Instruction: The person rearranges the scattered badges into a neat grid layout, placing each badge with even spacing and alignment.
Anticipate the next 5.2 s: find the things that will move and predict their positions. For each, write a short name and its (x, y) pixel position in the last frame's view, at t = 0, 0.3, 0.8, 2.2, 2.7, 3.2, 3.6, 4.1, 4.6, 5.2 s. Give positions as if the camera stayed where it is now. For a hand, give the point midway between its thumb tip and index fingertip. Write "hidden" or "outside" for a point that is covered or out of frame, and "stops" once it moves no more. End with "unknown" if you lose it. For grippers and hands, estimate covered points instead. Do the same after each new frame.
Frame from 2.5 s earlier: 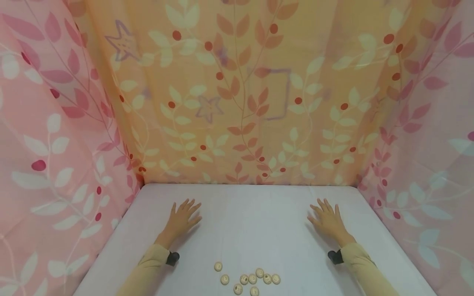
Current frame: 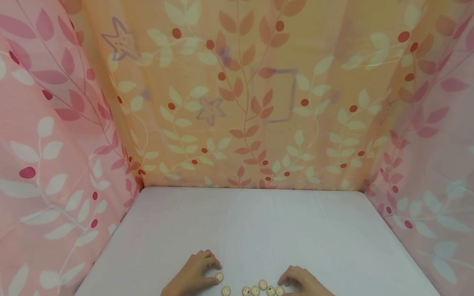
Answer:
round cream badge: (280, 291) (280, 291) (280, 291) (282, 257) (283, 242) (286, 230) (288, 224) stops
right hand: (280, 293) (280, 294) (280, 295) (283, 260) (284, 244) (286, 234) (289, 227) (289, 224) (289, 223) (289, 229)

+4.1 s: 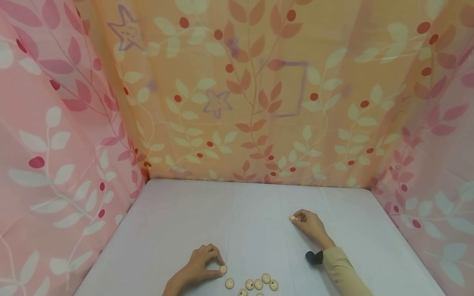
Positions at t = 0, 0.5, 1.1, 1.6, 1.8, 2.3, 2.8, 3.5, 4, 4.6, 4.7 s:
right hand: (293, 220) (293, 219) (293, 225) (290, 232) (288, 237) (285, 249) (281, 264) (276, 280) (275, 286) stops

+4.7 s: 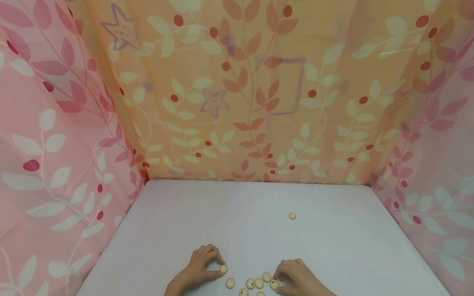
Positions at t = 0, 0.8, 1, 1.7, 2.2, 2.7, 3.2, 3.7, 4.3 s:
round cream badge with dark mark: (275, 284) (277, 280) (278, 277) (285, 260) (288, 248) (295, 238) (301, 231) (306, 225) (309, 218)
right hand: (275, 288) (277, 284) (279, 279) (285, 263) (288, 251) (296, 240) (301, 233) (307, 226) (310, 220)

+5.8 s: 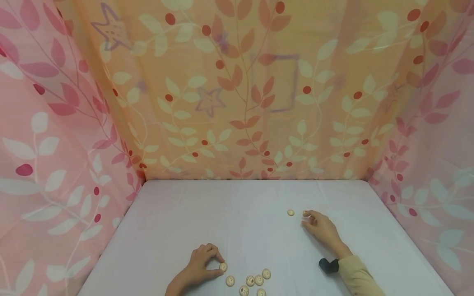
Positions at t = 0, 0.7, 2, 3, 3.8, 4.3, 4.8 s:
right hand: (303, 221) (290, 231) (270, 257) (265, 274) (265, 277) (265, 277) (272, 271)

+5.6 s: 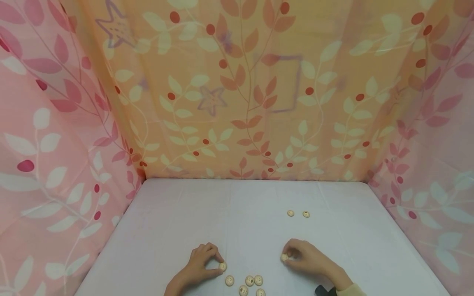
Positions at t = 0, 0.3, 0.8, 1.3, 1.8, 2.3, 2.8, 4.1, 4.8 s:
round cream badge: (284, 257) (288, 254) (297, 245) (304, 239) (311, 231) (317, 222) (321, 217) stops
right hand: (284, 260) (288, 257) (297, 248) (304, 242) (312, 232) (318, 224) (321, 218) (317, 220) (303, 232)

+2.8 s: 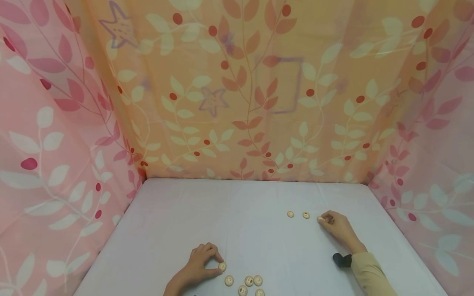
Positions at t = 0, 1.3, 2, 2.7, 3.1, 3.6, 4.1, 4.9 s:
right hand: (321, 220) (317, 221) (302, 233) (285, 245) (275, 254) (267, 264) (259, 274) (257, 283)

